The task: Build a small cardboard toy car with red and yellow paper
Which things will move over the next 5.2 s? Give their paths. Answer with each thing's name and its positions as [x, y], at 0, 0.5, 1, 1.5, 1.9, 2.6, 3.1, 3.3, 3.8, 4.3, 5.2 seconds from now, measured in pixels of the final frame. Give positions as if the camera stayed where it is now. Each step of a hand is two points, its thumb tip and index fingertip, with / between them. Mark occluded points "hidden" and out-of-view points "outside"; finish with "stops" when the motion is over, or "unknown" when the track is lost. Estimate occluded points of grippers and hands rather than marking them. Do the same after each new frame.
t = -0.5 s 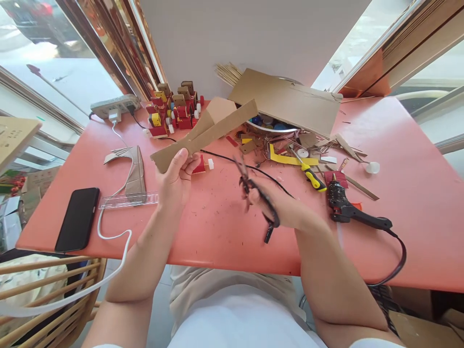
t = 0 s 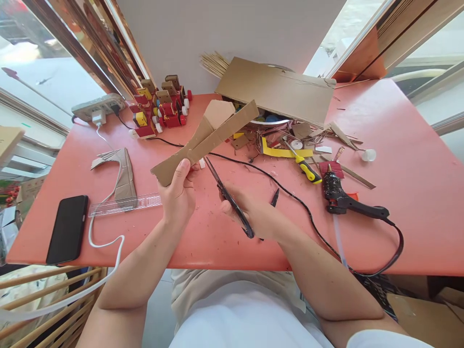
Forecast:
curved brown cardboard piece: [201, 144] [216, 155] [215, 157] [211, 153] [215, 151] [197, 126] [238, 139] [253, 144] [290, 156] stops
black scissors: [227, 195] [227, 195] [226, 193] [223, 192] [223, 191] [323, 154] [392, 141] [364, 145] [236, 179] [231, 184] [227, 188]
yellow and brown cardboard strip: hidden hidden hidden [252, 149] [256, 145] [247, 177] [243, 166] [237, 166] [197, 165] [202, 172] [200, 173]
left hand: [192, 153]/[186, 161] [208, 161]/[199, 170] [212, 163]/[199, 171] [211, 163]/[196, 168] [209, 162]/[196, 167] [187, 135]/[170, 141] [237, 171]/[239, 165] [229, 169]/[233, 169] [212, 167]/[205, 167] [219, 168]/[216, 183] [219, 173]/[208, 186]
right hand: [216, 199]/[225, 207] [219, 198]/[222, 205] [214, 197]/[226, 203] [196, 192]/[223, 200] [193, 191]/[220, 200] [363, 156]/[277, 166] [458, 139]/[317, 153] [402, 147]/[300, 157] [218, 187]/[237, 187] [216, 191]/[228, 184] [207, 195]/[228, 192]

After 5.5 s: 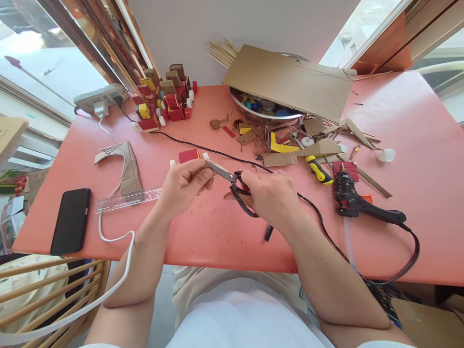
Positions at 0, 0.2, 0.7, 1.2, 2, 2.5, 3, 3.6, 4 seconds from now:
black scissors: [236, 183] [262, 174] [266, 160] [242, 182] [233, 184] [233, 185] [267, 157] [297, 144] [233, 190]
yellow and brown cardboard strip: [207, 170] [215, 176] [208, 180] [207, 174] [215, 170] [203, 172] [213, 176] [238, 170] [206, 149]
left hand: [226, 167]/[210, 186] [227, 170]/[228, 179] [215, 161]/[218, 159] [217, 168]/[211, 159] [234, 172]/[220, 178] [231, 171]/[217, 179] [229, 171]/[224, 167] [238, 183]/[226, 180] [207, 162]/[197, 162]
right hand: [216, 184]/[238, 187] [237, 159]/[253, 177] [263, 160]/[246, 173] [216, 185]/[239, 188] [217, 194]/[232, 191] [224, 197]/[236, 198] [239, 155]/[254, 172] [240, 156]/[265, 163] [214, 196]/[230, 199]

